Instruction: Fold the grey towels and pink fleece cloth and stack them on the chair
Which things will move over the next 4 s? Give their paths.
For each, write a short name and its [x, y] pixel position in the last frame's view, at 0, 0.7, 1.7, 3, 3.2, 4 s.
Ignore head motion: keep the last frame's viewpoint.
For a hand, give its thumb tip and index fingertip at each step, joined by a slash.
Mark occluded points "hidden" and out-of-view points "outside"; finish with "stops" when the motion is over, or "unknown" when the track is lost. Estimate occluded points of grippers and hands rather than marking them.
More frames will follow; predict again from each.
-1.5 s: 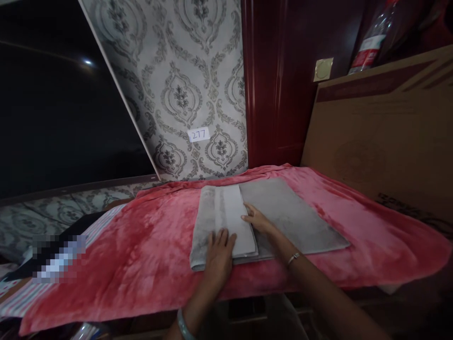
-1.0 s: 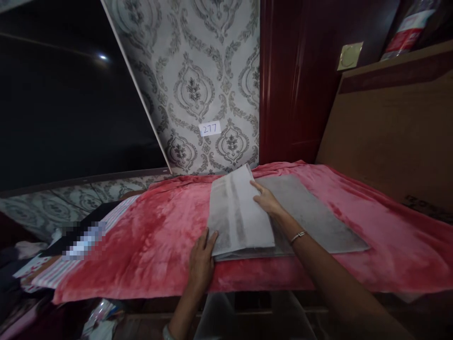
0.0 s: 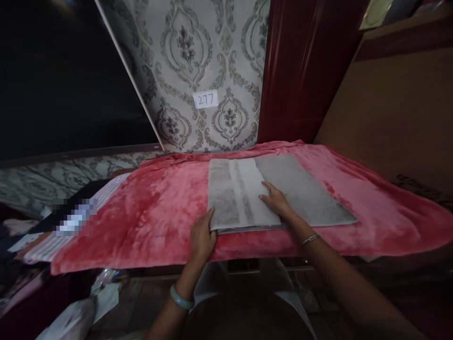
grey towel: [268, 194] [263, 192] [262, 189] [256, 192] [257, 191] [261, 189]
left hand: [209, 229]/[213, 209] [212, 223]/[215, 212] [250, 168]/[246, 161] [213, 166]/[210, 171] unknown
right hand: [259, 195]/[261, 182] [261, 197]/[258, 185] [246, 211]/[242, 195] [254, 211]/[251, 199] [253, 210]/[252, 198] [248, 209]/[246, 194]

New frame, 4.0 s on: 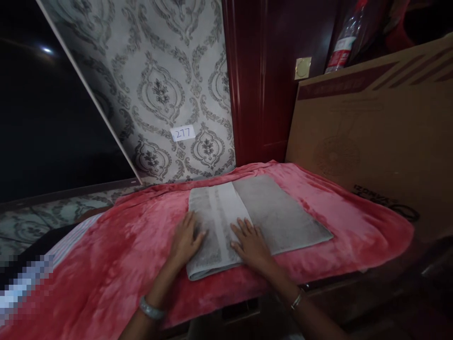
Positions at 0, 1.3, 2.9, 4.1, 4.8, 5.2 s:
grey towel: [244, 217] [242, 220] [222, 223] stops
left hand: [203, 233]/[199, 217] [238, 198]/[235, 191] [210, 198]/[210, 192] unknown
right hand: [233, 242]/[231, 224] [311, 220]/[312, 212] [220, 254]/[206, 239] [218, 251]/[213, 231] [222, 250]/[216, 232] [222, 249]/[217, 232]

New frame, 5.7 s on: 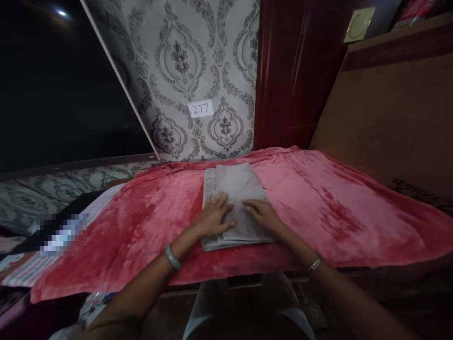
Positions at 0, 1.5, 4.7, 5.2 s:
left hand: [236, 226]/[236, 206] [229, 247]/[229, 236] [231, 255]/[228, 250] [230, 256]/[226, 251]
right hand: [245, 207]/[238, 201] [214, 174]/[214, 170] unknown

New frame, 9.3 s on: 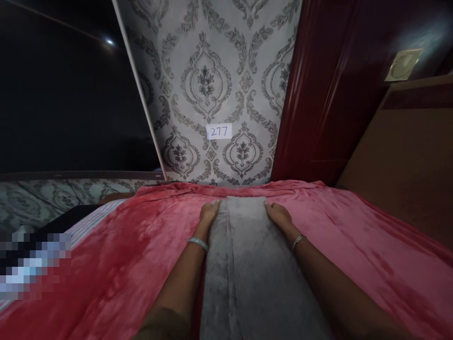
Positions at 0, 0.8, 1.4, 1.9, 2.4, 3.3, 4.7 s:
grey towel: [251, 260] [254, 266] [257, 263] [258, 263] [259, 267] [261, 271] [260, 266]
left hand: [218, 201]/[216, 210] [220, 210]/[216, 209] [234, 279]/[234, 288] [237, 297]/[235, 307] [235, 297]/[234, 309] outside [215, 337]/[221, 329]
right hand: [266, 203]/[269, 211] [265, 219]/[270, 208] outside/[245, 308] outside/[247, 319] outside/[240, 329] [254, 336]/[243, 327] [254, 333]/[240, 319]

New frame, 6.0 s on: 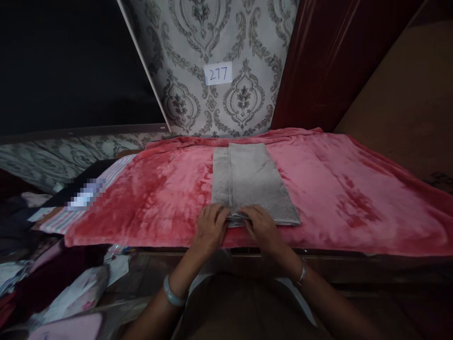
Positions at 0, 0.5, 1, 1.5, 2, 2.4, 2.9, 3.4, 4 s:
left hand: [223, 218]/[230, 210] [232, 210]/[241, 209] [233, 214]/[241, 212] [224, 212]/[238, 210] [222, 216]/[237, 213] [218, 230]/[230, 217] [223, 228]/[234, 212] [210, 202]/[227, 195] [223, 210]/[235, 203]
right hand: [246, 218]/[236, 212] [247, 226]/[240, 222] [244, 230]/[241, 234] [280, 225]/[273, 225] [293, 230]/[288, 233] [288, 224]/[283, 208] [297, 226]/[289, 209] [301, 215]/[291, 196] [284, 212]/[275, 198]

